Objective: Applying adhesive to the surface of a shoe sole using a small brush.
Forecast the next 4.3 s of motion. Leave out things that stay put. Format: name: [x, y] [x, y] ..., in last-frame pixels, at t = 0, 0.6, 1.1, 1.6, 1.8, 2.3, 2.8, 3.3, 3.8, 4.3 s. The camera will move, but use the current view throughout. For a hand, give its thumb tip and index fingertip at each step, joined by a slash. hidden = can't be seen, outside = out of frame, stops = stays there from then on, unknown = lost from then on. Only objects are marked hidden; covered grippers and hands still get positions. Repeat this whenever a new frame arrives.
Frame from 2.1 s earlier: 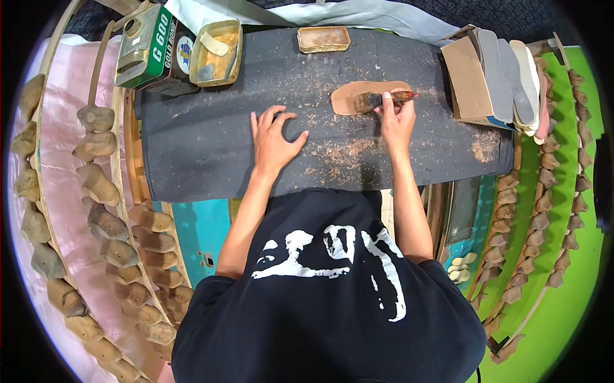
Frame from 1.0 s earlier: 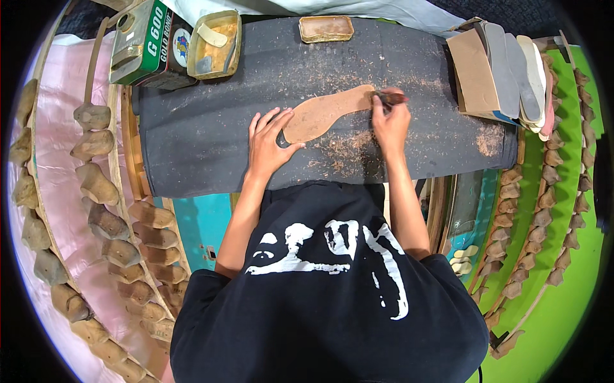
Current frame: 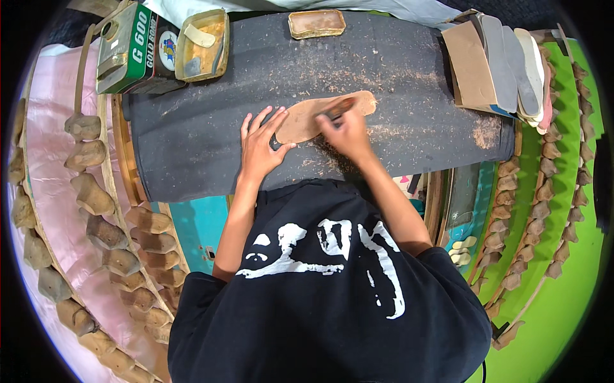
tan and gray shoe sole: [319, 112] [318, 110] [326, 108] [323, 106] [322, 109] [322, 110] [306, 115] [310, 116] [317, 107] [319, 106]
small glue brush with red-tipped handle: [336, 110] [327, 108] [284, 132] [311, 129] [323, 118] [334, 124] [314, 106] [318, 104] [315, 127] [309, 140]
right hand: [322, 119]/[327, 113] [318, 115]/[322, 107] [292, 127]/[297, 119] [316, 130]/[316, 125] [310, 127]/[314, 120] [337, 116]/[340, 114] [312, 108]/[316, 99] [315, 104]/[321, 100] [312, 127]/[314, 122] [308, 145]/[310, 135]

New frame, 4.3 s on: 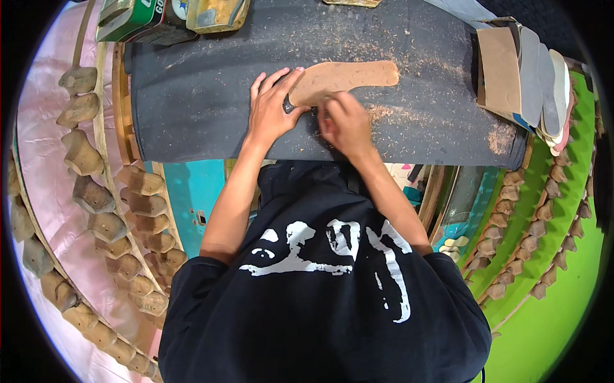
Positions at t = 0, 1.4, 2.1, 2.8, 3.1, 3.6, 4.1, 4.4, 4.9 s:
tan and gray shoe sole: [339, 78] [349, 68] [319, 81] [343, 66] [334, 75] [339, 74] stops
small glue brush with red-tipped handle: [324, 111] [306, 59] [321, 40] [287, 72] [372, 35] outside outside outside outside
left hand: [308, 109]/[303, 70] [306, 109]/[279, 59] [307, 108]/[272, 56] [305, 103]/[272, 58] [308, 95]/[274, 58] [307, 37]/[313, 26] [321, 27]/outside [320, 31]/[321, 4] [294, 66]/[292, 52]
right hand: [323, 116]/[327, 106] [306, 67]/[312, 53] [316, 51]/[324, 44] [291, 81]/[293, 69] [359, 40]/[360, 35] outside outside [382, 7]/[393, 8] [391, 61]/[397, 52]

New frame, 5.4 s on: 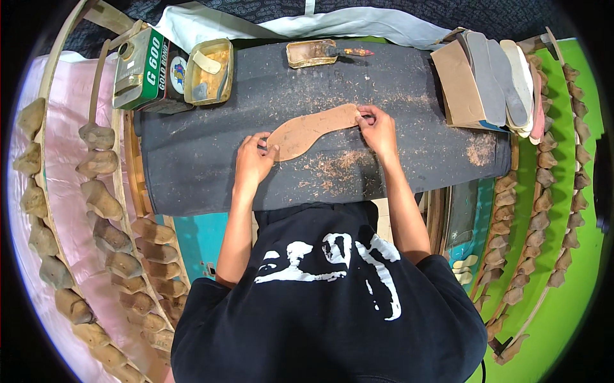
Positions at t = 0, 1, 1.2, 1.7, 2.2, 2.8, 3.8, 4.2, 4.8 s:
tan and gray shoe sole: [312, 128] [319, 152] [324, 153] [305, 200] [297, 257] [279, 290] [281, 261] [283, 260] [274, 273]
left hand: [274, 149]/[267, 135] [269, 151]/[257, 139] [275, 158]/[267, 146] [301, 202]/[294, 196] [296, 258]/[291, 251] [298, 281]/[294, 278] [274, 265]/[271, 263] [276, 264]/[271, 263] [290, 276]/[287, 274]
right hand: [358, 118]/[360, 109] [371, 150]/[376, 137] [374, 150]/[377, 135] [353, 182]/[348, 167] [333, 237]/[321, 229] [310, 282]/[304, 277] [315, 267]/[305, 260] [311, 265]/[307, 257] [306, 273]/[303, 276]

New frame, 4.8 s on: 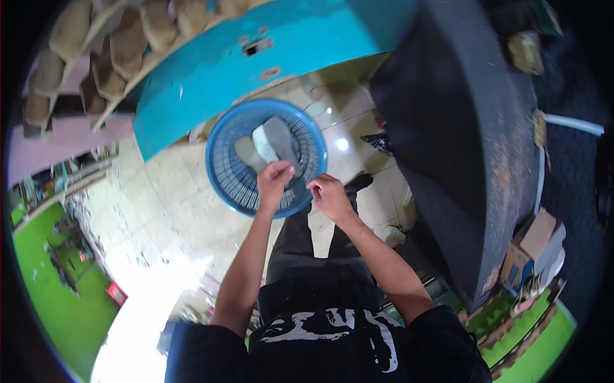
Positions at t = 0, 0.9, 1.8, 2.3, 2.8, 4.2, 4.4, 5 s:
tan and gray shoe sole: [551, 259] [551, 259] [551, 259] [551, 259] [551, 261] [515, 157] [509, 148] [509, 148]
left hand: [292, 169]/[289, 163] [462, 185]/[464, 177] [493, 180]/[493, 177] [508, 210]/[509, 208] [553, 235]/[558, 235] [499, 115]/[502, 102] [488, 112]/[490, 103] [486, 124]/[491, 115]
right hand: [314, 188]/[309, 186] [480, 210]/[478, 211] [492, 209]/[492, 209] [511, 225]/[512, 225] [533, 270]/[539, 273] [499, 191]/[505, 188] [496, 180]/[504, 176] [491, 172]/[502, 171]

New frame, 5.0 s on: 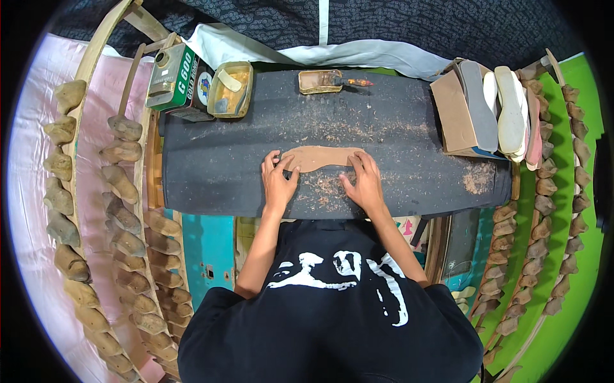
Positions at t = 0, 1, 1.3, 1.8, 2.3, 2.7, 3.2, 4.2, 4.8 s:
tan and gray shoe sole: [322, 157] [327, 157] [327, 157] [319, 159] [354, 153] [338, 157] [343, 156] [333, 158] [336, 158]
small glue brush with red-tipped handle: [349, 81] [338, 70] [346, 76] [345, 152] [379, 142] [346, 157] [373, 156] [342, 145] [353, 135]
left hand: [297, 170]/[291, 159] [316, 126]/[311, 104] [301, 138]/[297, 120] [298, 179]/[285, 158] [297, 182]/[292, 160] [310, 176]/[309, 160] [310, 176]/[309, 159] [308, 176]/[305, 158] [308, 175]/[301, 161]
right hand: [344, 177]/[352, 157] [336, 66]/[338, 64] [346, 74]/[346, 70] [344, 147]/[347, 145] [368, 146]/[375, 143] [342, 164]/[343, 155] [360, 159]/[364, 155] [336, 152]/[340, 144] [341, 142]/[346, 135]

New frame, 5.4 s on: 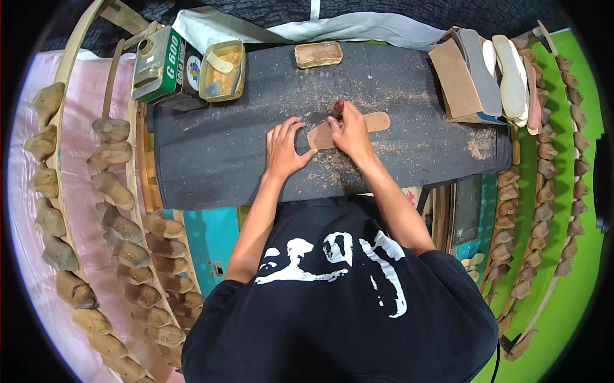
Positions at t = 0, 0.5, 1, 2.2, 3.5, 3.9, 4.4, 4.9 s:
tan and gray shoe sole: [332, 134] [355, 124] [347, 125] [338, 131] [344, 125] [343, 129] [343, 128] [335, 131]
small glue brush with red-tipped handle: [336, 110] [324, 125] [314, 148] [344, 129] [330, 144] [380, 125] [399, 119] [347, 124]
right hand: [329, 121]/[331, 111] [323, 137]/[317, 128] [319, 151]/[315, 144] [356, 136]/[349, 125] [338, 151]/[332, 138] [377, 130]/[376, 120] [389, 121]/[393, 118] [342, 133]/[345, 124]

